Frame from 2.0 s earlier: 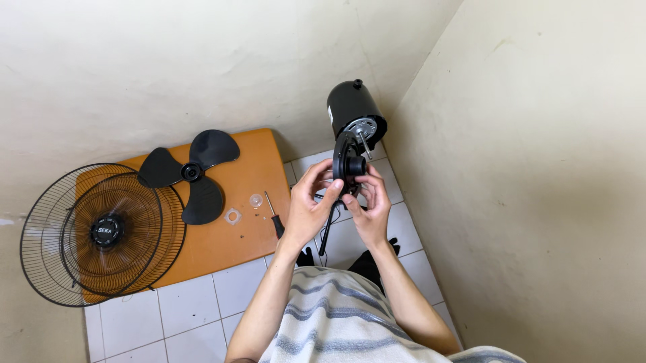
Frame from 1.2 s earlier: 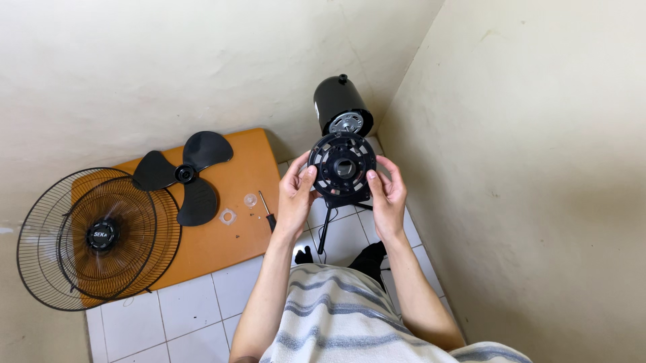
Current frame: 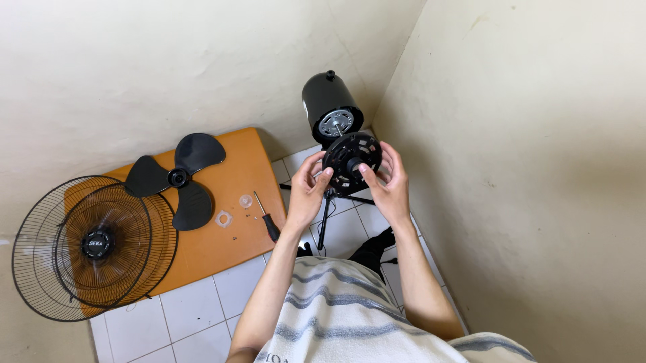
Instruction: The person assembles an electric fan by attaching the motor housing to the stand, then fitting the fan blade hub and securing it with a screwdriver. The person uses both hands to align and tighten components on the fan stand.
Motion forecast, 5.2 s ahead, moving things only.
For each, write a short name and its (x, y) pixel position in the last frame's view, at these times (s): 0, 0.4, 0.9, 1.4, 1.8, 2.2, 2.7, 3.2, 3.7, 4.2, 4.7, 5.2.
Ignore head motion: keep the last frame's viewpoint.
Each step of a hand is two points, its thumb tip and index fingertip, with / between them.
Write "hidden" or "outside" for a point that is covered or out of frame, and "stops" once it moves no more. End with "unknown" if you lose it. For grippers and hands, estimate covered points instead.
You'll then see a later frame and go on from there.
round black motor cover: (352, 162) (347, 153) (343, 143) (340, 130) (338, 127) (334, 128) (336, 132) (341, 132) (343, 133) (344, 130) (339, 128) (346, 132)
black fan motor on stand: (331, 104) (331, 104) (331, 104) (331, 104) (331, 104) (332, 89) (334, 93) (334, 95) (337, 96) (335, 97) (339, 91) (348, 89)
left hand: (331, 169)/(330, 152) (325, 160)/(319, 144) (322, 151)/(318, 136) (320, 141)/(309, 122) (319, 137)/(310, 120) (316, 135)/(309, 121) (316, 135)/(309, 120) (322, 138)/(317, 123) (327, 130)/(323, 117) (328, 128)/(320, 113) (332, 129)/(314, 104) (340, 126)/(326, 103)
right hand: (363, 167)/(381, 143) (359, 162)/(375, 138) (360, 149)/(371, 128) (356, 136)/(367, 116) (353, 132)/(363, 112) (351, 133)/(360, 114) (355, 129)/(361, 115) (361, 122)/(365, 114) (357, 121)/(363, 111) (357, 113)/(359, 101) (353, 114)/(355, 100) (357, 117)/(355, 98)

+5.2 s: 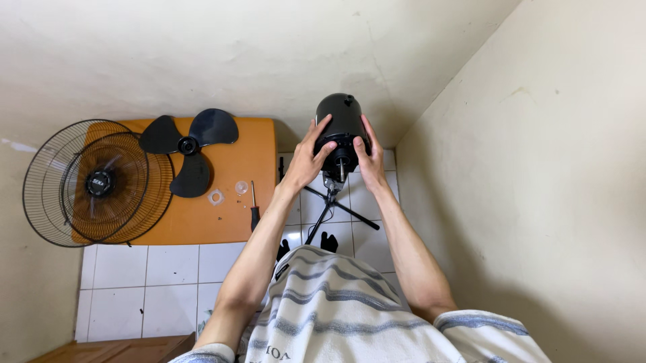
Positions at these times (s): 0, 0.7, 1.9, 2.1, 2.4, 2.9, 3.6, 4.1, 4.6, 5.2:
left hand: (336, 144)/(329, 116) (336, 142)/(328, 118) (324, 146)/(318, 127) (325, 143)/(320, 125) (325, 141)/(321, 118) (351, 143)/(346, 116) (350, 148)/(346, 123) (325, 166)/(313, 125) (341, 166)/(322, 125) (350, 158)/(328, 124)
right hand: (355, 139)/(362, 116) (360, 135)/(364, 117) (331, 137)/(345, 120) (334, 136)/(348, 119) (368, 140)/(370, 119) (355, 149)/(361, 126) (353, 148)/(354, 131) (360, 153)/(364, 132) (327, 156)/(331, 115) (336, 149)/(337, 116)

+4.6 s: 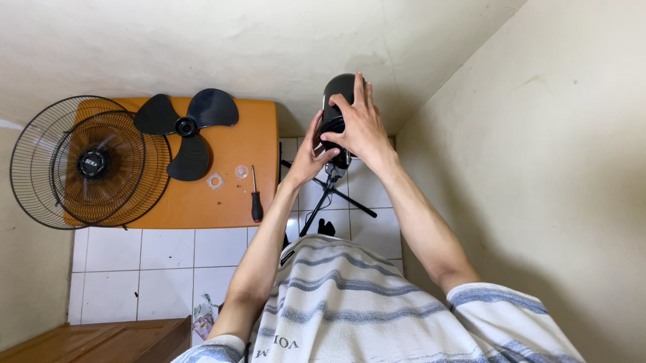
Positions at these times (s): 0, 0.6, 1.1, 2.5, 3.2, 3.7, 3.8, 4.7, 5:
round black motor cover: (336, 133) (347, 129) (349, 130) (347, 129) (343, 127) (341, 125) (342, 126) (336, 131) (337, 132)
left hand: (338, 153)/(320, 110) (347, 146)/(326, 109) (335, 157)/(319, 107) (330, 152)/(315, 108) (322, 148)/(314, 110) (331, 143)/(309, 92) (333, 150)/(318, 94) (346, 156)/(298, 114) (345, 157)/(302, 114)
right hand: (324, 142)/(330, 99) (334, 135)/(336, 100) (368, 151)/(376, 105) (351, 149)/(376, 106) (353, 155)/(369, 118) (357, 152)/(371, 115) (357, 153)/(373, 115) (378, 118)/(360, 114) (356, 99)/(355, 105)

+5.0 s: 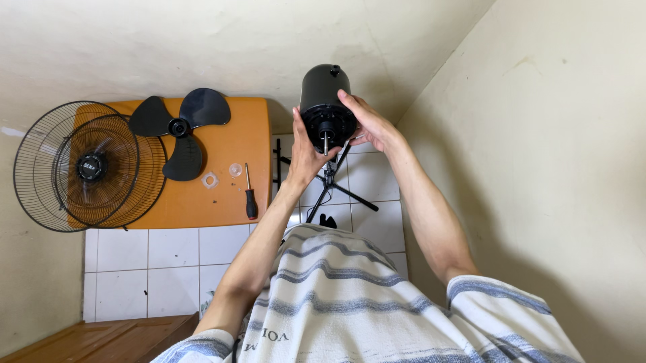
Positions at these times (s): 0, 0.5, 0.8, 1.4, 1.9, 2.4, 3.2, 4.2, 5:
round black motor cover: (328, 125) (328, 125) (326, 125) (327, 128) (326, 126) (330, 131) (331, 137) (327, 137) (324, 138)
left hand: (339, 150)/(291, 109) (341, 153)/(293, 107) (340, 150)/(294, 107) (334, 158)/(313, 104) (331, 156)/(314, 104) (327, 150)/(282, 96) (338, 157)/(295, 109) (339, 164)/(299, 113) (342, 164)/(305, 127)
right hand: (343, 90)/(346, 96) (343, 92)/(343, 107) (341, 94)/(338, 104) (343, 97)/(340, 116) (344, 99)/(339, 118) (352, 103)/(344, 123) (350, 111)/(342, 131) (344, 112)/(357, 135) (342, 110)/(340, 134)

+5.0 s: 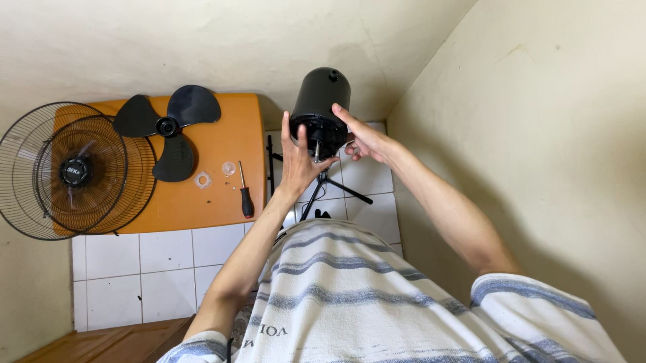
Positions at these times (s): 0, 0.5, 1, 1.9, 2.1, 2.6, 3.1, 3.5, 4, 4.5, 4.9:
round black motor cover: (319, 133) (314, 126) (314, 119) (315, 105) (316, 106) (311, 97) (312, 96) (321, 107) (317, 111) (315, 115) (317, 116)
black fan motor on stand: (323, 96) (322, 92) (321, 87) (331, 84) (330, 83) (328, 78) (327, 76) (332, 80) (328, 86) stops
left hand: (338, 159)/(300, 122) (334, 147)/(300, 115) (329, 145)/(288, 96) (327, 142)/(309, 105) (327, 141)/(310, 106) (325, 137)/(314, 112) (327, 137)/(311, 108) (329, 143)/(308, 107) (327, 149)/(311, 113) (324, 149)/(309, 113) (325, 151)/(312, 118)
right hand: (337, 104)/(335, 129) (336, 143)/(341, 107) (329, 144)/(339, 103) (331, 142)/(350, 108) (333, 143)/(351, 108) (332, 135)/(345, 107) (332, 132)/(341, 105) (338, 143)/(354, 95) (329, 143)/(342, 93) (331, 146)/(343, 98) (325, 153)/(342, 104)

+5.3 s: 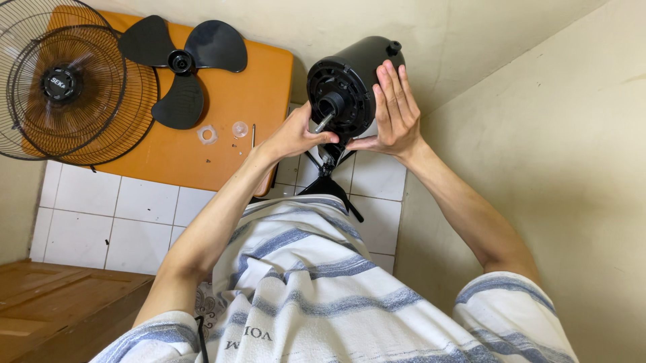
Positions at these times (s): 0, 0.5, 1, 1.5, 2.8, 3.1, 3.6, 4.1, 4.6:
black fan motor on stand: (362, 71) (358, 69) (354, 66) (358, 66) (339, 57) stops
black and red screwdriver: (253, 140) (253, 140) (253, 140) (253, 140) (253, 140) (253, 140) (246, 147) (249, 149) (375, 192)
left hand: (337, 143)/(331, 99) (340, 140)/(332, 94) (324, 124)/(314, 97) (326, 123)/(312, 103) (338, 92)/(328, 40) (271, 103)/(269, 80) (239, 159)/(227, 141) (232, 148)/(224, 129) (304, 141)/(291, 78)
right hand: (338, 145)/(376, 83) (339, 141)/(375, 84) (335, 129)/(388, 89) (342, 133)/(354, 129) (339, 137)/(337, 136) (301, 157)/(300, 156) (245, 158)/(261, 156) (250, 167)/(257, 151) (374, 202)/(375, 194)

